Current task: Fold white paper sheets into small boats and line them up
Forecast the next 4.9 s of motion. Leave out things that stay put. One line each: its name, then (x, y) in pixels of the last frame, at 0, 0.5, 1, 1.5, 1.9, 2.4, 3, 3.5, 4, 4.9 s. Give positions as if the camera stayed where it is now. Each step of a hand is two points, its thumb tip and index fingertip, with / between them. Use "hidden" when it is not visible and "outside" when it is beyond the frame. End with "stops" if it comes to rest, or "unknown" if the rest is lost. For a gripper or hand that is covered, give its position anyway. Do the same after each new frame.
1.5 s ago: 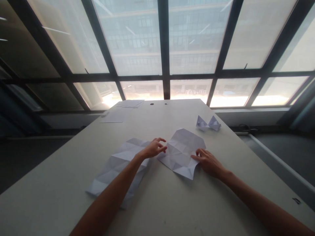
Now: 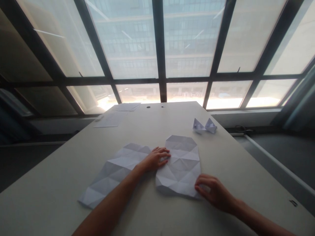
creased white paper sheet: (179, 167) (181, 172) (176, 180) (167, 168) (131, 175) (128, 174) (138, 177) (152, 172) (151, 170) (163, 168)
left hand: (167, 162)/(172, 158) (171, 166)/(173, 159) (165, 149)/(165, 144) (154, 138)/(152, 139) (122, 151)/(127, 148) (125, 161)/(125, 153) (146, 177)/(152, 165) (161, 178)/(162, 160) (154, 153)/(155, 144) (162, 160)/(163, 151)
right hand: (198, 184)/(196, 187) (191, 147)/(191, 146) (186, 155)/(188, 151) (178, 144)/(183, 144) (158, 149)/(160, 150) (156, 152)/(155, 151) (162, 151)/(161, 142) (160, 153)/(162, 144) (153, 178)/(154, 161) (170, 164)/(171, 153)

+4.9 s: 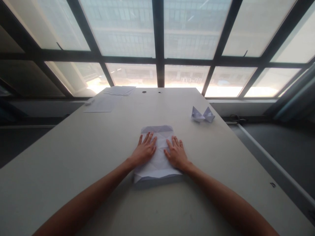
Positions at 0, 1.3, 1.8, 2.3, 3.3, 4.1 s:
creased white paper sheet: (158, 155) (156, 168) stops
white origami boat paper: (197, 115) (161, 142) (166, 152) (164, 150) (165, 153) (167, 140)
left hand: (157, 147)/(158, 138) (161, 139)/(161, 145) (166, 145)/(164, 144) (155, 136)/(158, 137) (162, 144)/(163, 140) (151, 134)/(152, 131)
right hand: (165, 150)/(167, 140) (166, 148)/(165, 143) (172, 143)/(169, 148) (173, 141)/(172, 145) (173, 142)/(171, 143) (185, 132)/(185, 134)

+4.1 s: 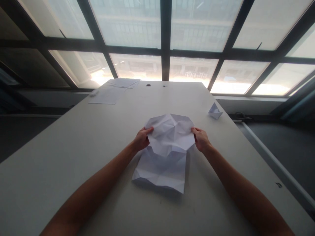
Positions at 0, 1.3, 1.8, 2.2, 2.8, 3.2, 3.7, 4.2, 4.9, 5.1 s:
white origami boat paper: (170, 134) (165, 155) (166, 159) (164, 157) (162, 153) (160, 151) (159, 151) (162, 154) (153, 169) (153, 169)
left hand: (155, 128)/(156, 125) (139, 170)/(133, 171) (169, 153)/(173, 141) unknown
right hand: (190, 127)/(189, 130) (176, 127)/(175, 127) (167, 127)/(167, 124) (178, 139)/(182, 136) (183, 166)/(181, 152) (173, 156)/(173, 142) (161, 165)/(160, 148) (149, 185)/(144, 168) (219, 114)/(220, 110) (216, 116)/(215, 117)

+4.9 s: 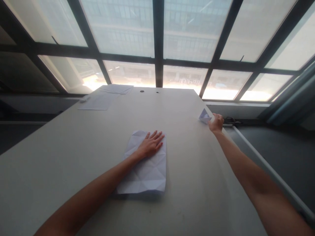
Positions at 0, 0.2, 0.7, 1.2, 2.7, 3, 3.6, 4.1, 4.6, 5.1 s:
white origami boat paper: (205, 117) (206, 118) (160, 146) (160, 153) (161, 141) (162, 138) (167, 137) (166, 138) (161, 133) (160, 133)
left hand: (162, 143)/(165, 136) (160, 144)/(163, 137) (159, 137)/(160, 130) (162, 144)/(164, 135) (156, 135)/(159, 137) (155, 134)/(158, 135) (160, 138)/(161, 136) (160, 143)/(162, 135) (159, 141)/(159, 135) (161, 141)/(160, 138)
right hand: (209, 119)/(210, 115) (206, 121)/(206, 122) (165, 158)/(162, 160) (160, 143)/(158, 144) (165, 145)/(164, 139) (169, 138)/(168, 143) (175, 132)/(173, 139) (175, 134)/(180, 133) (166, 143)/(164, 146) (163, 144)/(162, 144)

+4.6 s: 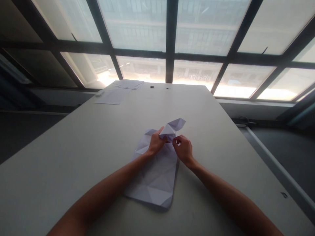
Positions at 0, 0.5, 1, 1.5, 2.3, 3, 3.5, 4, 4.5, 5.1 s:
white origami boat paper: (155, 172) (155, 172) (155, 172) (155, 172) (155, 172) (155, 172) (155, 172) (155, 172) (155, 172) (134, 183)
white origami boat paper: (171, 130) (170, 129) (167, 128) (174, 129) (177, 138) (178, 154) (177, 141) (178, 142) (187, 143) (195, 153)
left hand: (168, 137)/(168, 131) (170, 137)/(169, 134) (168, 133)/(168, 135) (169, 139)/(169, 139) (168, 134)/(170, 139) (170, 136)/(172, 140) (158, 125)/(161, 131) unknown
right hand: (175, 140)/(174, 142) (172, 140)/(172, 140) (177, 137)/(177, 141) (183, 133)/(188, 130) (191, 129)/(189, 131) (182, 134)/(184, 137) (194, 125)/(194, 130) (192, 126)/(192, 130) (204, 126)/(205, 130) (190, 143)/(193, 137)

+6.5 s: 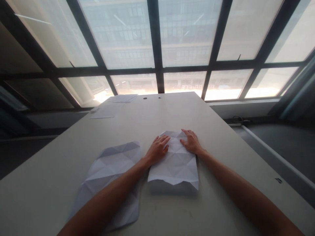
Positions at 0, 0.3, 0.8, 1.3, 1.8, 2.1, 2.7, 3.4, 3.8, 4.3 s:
white origami boat paper: (174, 161) (174, 164) (174, 163) (174, 164) (177, 161) (175, 158) (176, 151) (173, 149) (172, 148) (173, 146)
left hand: (168, 147)/(171, 139) (171, 151)/(173, 142) (169, 150)/(168, 140) (167, 147)/(163, 137) (177, 157)/(174, 144) (172, 153)/(173, 144) (175, 157)/(177, 147) (174, 152)/(174, 141) (171, 151)/(173, 142) (172, 151)/(176, 144)
right hand: (182, 140)/(181, 130) (186, 135)/(185, 132) (178, 145)/(179, 136) (171, 150)/(171, 141) (176, 145)/(174, 138) (175, 155)/(174, 145) (180, 158)/(177, 146) (175, 147)/(174, 138) stops

